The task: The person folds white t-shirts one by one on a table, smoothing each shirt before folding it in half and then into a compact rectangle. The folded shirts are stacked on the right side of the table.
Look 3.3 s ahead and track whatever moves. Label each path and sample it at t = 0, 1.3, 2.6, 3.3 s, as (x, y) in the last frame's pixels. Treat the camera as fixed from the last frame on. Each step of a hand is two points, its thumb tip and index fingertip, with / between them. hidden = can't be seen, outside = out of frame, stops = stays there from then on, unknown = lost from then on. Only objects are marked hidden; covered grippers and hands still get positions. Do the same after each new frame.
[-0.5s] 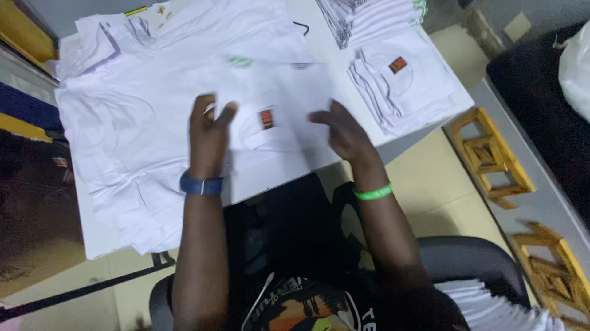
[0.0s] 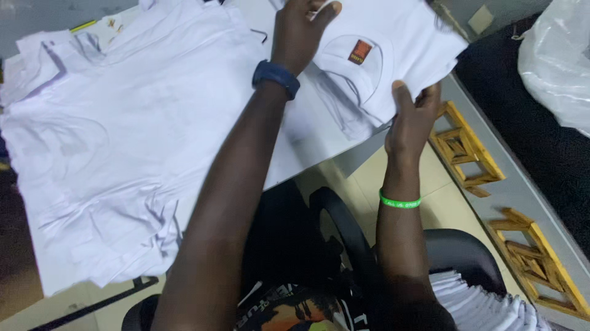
folded white t-shirt with orange neck label: (387, 55) (362, 76) stops
unfolded white t-shirt: (143, 129) (143, 129) (126, 152) (144, 134)
left hand: (336, 5)/(331, 8) (133, 196)/(126, 191) (84, 267)/(93, 232) (48, 199)/(55, 188)
right hand: (397, 84)/(418, 62) (263, 129)/(250, 119) (277, 130)/(277, 130) (269, 92)/(274, 85)

